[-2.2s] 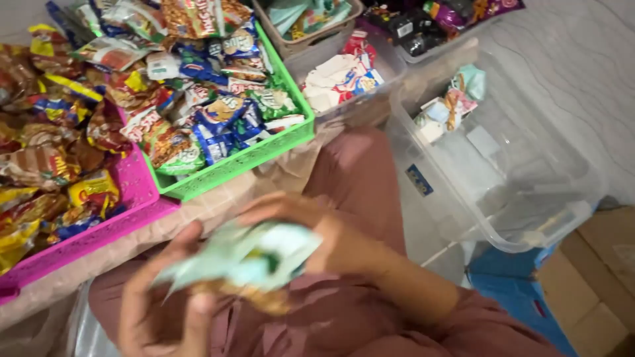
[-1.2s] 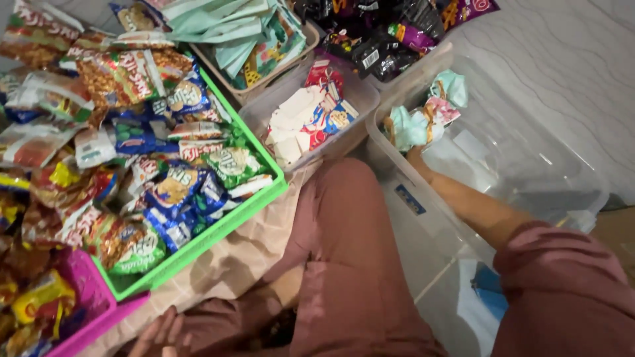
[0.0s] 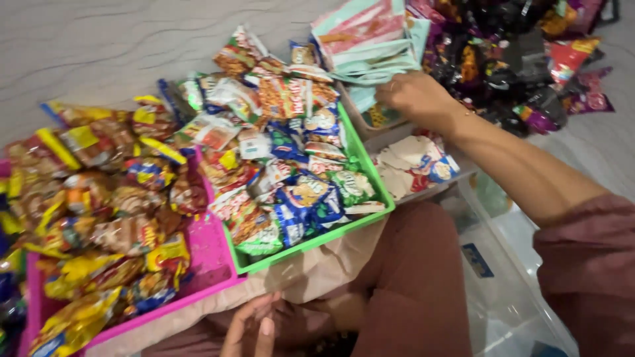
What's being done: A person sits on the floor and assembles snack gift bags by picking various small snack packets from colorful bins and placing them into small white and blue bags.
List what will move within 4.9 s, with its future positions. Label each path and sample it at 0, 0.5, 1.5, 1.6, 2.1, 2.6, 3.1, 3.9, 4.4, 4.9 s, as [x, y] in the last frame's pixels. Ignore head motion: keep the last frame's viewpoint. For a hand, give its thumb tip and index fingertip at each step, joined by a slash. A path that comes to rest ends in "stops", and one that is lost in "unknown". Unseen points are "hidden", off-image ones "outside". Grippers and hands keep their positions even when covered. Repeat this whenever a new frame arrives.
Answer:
mint giraffe-print drawstring gift bag: [375, 103] [389, 91] [425, 314] [446, 321] [454, 235] [472, 168] [491, 154] [434, 154] [345, 256] outside
purple and black snack packet: hidden hidden hidden hidden hidden hidden outside [487, 201] [424, 283] hidden
left hand: [269, 324]/[265, 301] [300, 320]/[298, 296] [397, 306]/[395, 255] [416, 319]/[403, 322] [399, 254]/[420, 235] [428, 180]/[435, 140] [457, 162]/[463, 125] [449, 241]/[476, 186] [397, 294]/[407, 234] [397, 356]/[402, 313]
right hand: [388, 104]/[380, 96] [410, 51]/[410, 41] [444, 331]/[424, 341] [459, 332]/[429, 314] [489, 232]/[486, 239] [533, 152]/[575, 103] outside [491, 187]/[495, 151] [414, 275]/[422, 256] [380, 288]/[363, 260]

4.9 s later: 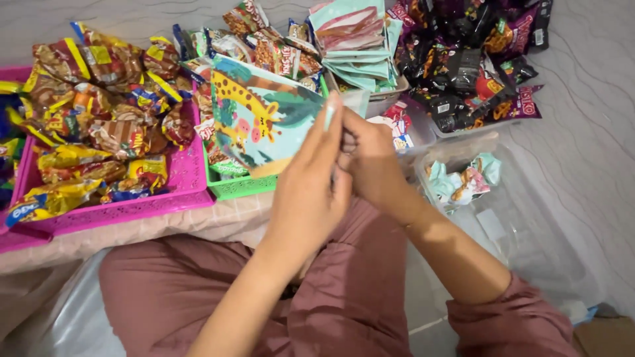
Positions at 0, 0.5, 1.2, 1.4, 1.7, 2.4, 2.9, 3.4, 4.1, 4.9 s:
mint giraffe-print drawstring gift bag: [270, 117] [250, 124] [200, 117] [205, 112] [208, 129] [160, 181] [144, 186] outside outside [6, 183]
purple and black snack packet: hidden hidden hidden [194, 116] [195, 131] [154, 169] [72, 180] outside hidden hidden
blue Pilus snack packet: [283, 135] [283, 135] [283, 135] [278, 129] [269, 83] [180, 193] [118, 204] [27, 222] outside hidden
yellow snack packet with blue end: [55, 200] [55, 200] [55, 200] [55, 200] [55, 200] [55, 200] [55, 200] hidden hidden [47, 179]
left hand: [337, 174]/[340, 105] [301, 189]/[298, 105] [181, 131]/[164, 74] [185, 135]/[169, 73] [186, 152]/[170, 93] [165, 216]/[120, 148] [171, 245]/[116, 172] outside outside [28, 230]/outside
right hand: [337, 154]/[326, 124] [318, 189]/[302, 177] [284, 148]/[268, 126] [285, 131]/[270, 115] [279, 80]/[273, 60] [189, 215]/[157, 192] [214, 231]/[205, 226] [92, 187]/[46, 192] [28, 212]/outside [76, 217]/[42, 192]

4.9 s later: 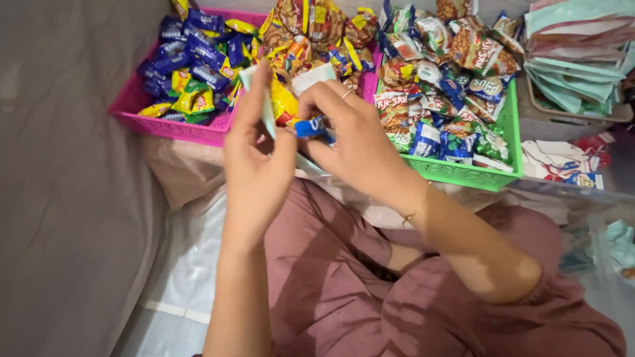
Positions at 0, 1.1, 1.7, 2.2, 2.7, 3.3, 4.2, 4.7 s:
mint giraffe-print drawstring gift bag: [288, 104] [335, 117] [251, 97] [100, 168] [134, 161] [162, 173] [279, 115] [378, 90]
blue Pilus snack packet: hidden hidden [279, 118] [118, 184] [153, 170] [188, 179] hidden hidden
yellow snack packet with blue end: [293, 111] hidden [257, 110] [96, 181] [134, 173] [162, 182] hidden hidden
small yellow and green snack packet: hidden hidden hidden hidden [203, 110] [204, 131] [271, 120] [375, 81]
left hand: [283, 139]/[266, 68] [327, 146]/[317, 96] [243, 127]/[219, 71] [88, 193]/[57, 153] [119, 191]/[96, 144] [141, 202]/[120, 156] [262, 151]/[250, 87] [356, 117]/[354, 52]
right hand: [307, 142]/[305, 116] [337, 139]/[336, 142] [283, 104]/[259, 99] [231, 106]/[227, 83] [218, 87]/[209, 82] [206, 136]/[225, 140] [288, 148]/[274, 130] [371, 149]/[370, 102]

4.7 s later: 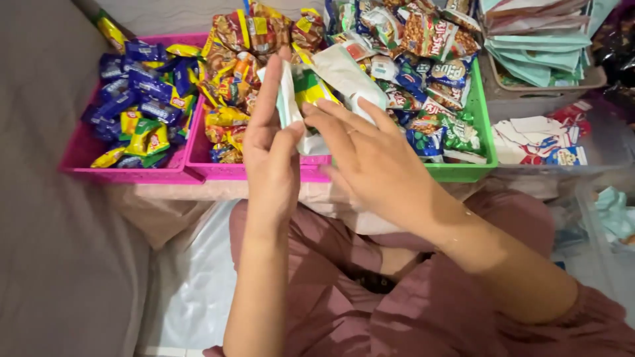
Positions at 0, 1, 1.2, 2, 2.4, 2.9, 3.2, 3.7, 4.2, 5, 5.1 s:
mint giraffe-print drawstring gift bag: [319, 101] [283, 152] [290, 139] [307, 119] [307, 113] [317, 115] [316, 113] [313, 136] [308, 140] [319, 136] [321, 136]
small yellow and green snack packet: [314, 91] [283, 151] [281, 146] [312, 122] [314, 107] [318, 113] [319, 110] [320, 128] [320, 131] [320, 137] [322, 137]
left hand: [300, 137]/[280, 62] [283, 182]/[247, 144] [284, 178]/[252, 143] [284, 135]/[295, 124] [288, 130]/[290, 125] [287, 147]/[301, 164] [314, 132]/[338, 130] [313, 139]/[322, 156] [327, 159]/[330, 175] [324, 165]/[338, 157] [329, 162]/[343, 151]
right hand: [328, 168]/[311, 117] [299, 168]/[300, 170] [306, 158]/[301, 166] [342, 133]/[326, 126] [320, 143]/[323, 130] [315, 141]/[316, 149] [320, 156]/[319, 171] [362, 165]/[348, 148] [335, 154]/[332, 144] [353, 171]/[356, 160] [337, 183]/[344, 171]

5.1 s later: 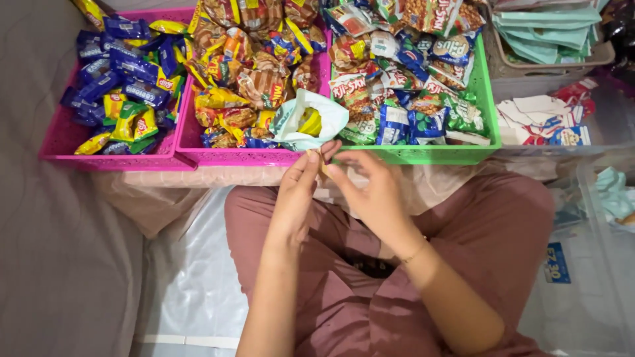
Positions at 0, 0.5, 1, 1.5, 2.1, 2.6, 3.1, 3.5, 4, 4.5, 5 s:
left hand: [318, 148]/[332, 136] [321, 169]/[315, 155] [323, 174]/[315, 162] [324, 170]/[318, 159] [315, 172]/[316, 159] [286, 152]/[280, 146] [323, 168]/[323, 161] [322, 172]/[315, 162] [307, 172]/[315, 166] [320, 186]/[319, 174] [323, 192]/[320, 178]
right hand: [327, 171]/[335, 158] [339, 169]/[330, 168] [331, 172]/[335, 158] [322, 169]/[328, 152] [315, 174]/[320, 162] [363, 136]/[363, 135] [342, 173]/[347, 160] [336, 203]/[337, 188] [557, 124]/[556, 114] [495, 113]/[517, 107] [545, 92]/[541, 88]

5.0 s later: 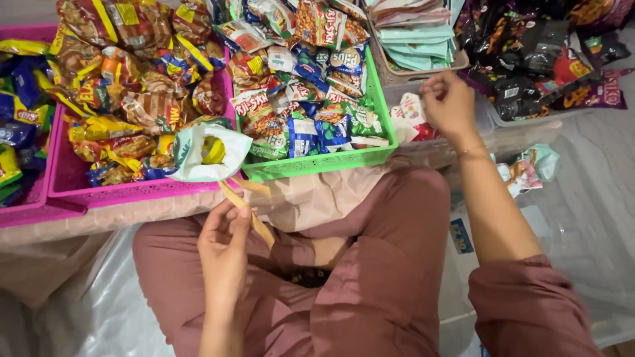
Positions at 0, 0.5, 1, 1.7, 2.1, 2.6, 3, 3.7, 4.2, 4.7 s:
left hand: [245, 214]/[241, 199] [244, 216]/[239, 201] [249, 215]/[242, 200] [243, 215]/[235, 203] [241, 219]/[238, 206] [237, 216]/[237, 206] [238, 217]/[234, 209] [242, 217]/[251, 219] [220, 213]/[236, 214] [214, 223]/[217, 226]
right hand: [429, 93]/[426, 90] [393, 121]/[400, 107] [422, 109]/[420, 97] [278, 192]/[272, 180] [236, 210]/[229, 200] [236, 216]/[239, 194] [240, 214]/[246, 193] [248, 219]/[253, 191] [236, 188]/[235, 182] [257, 180]/[251, 174]

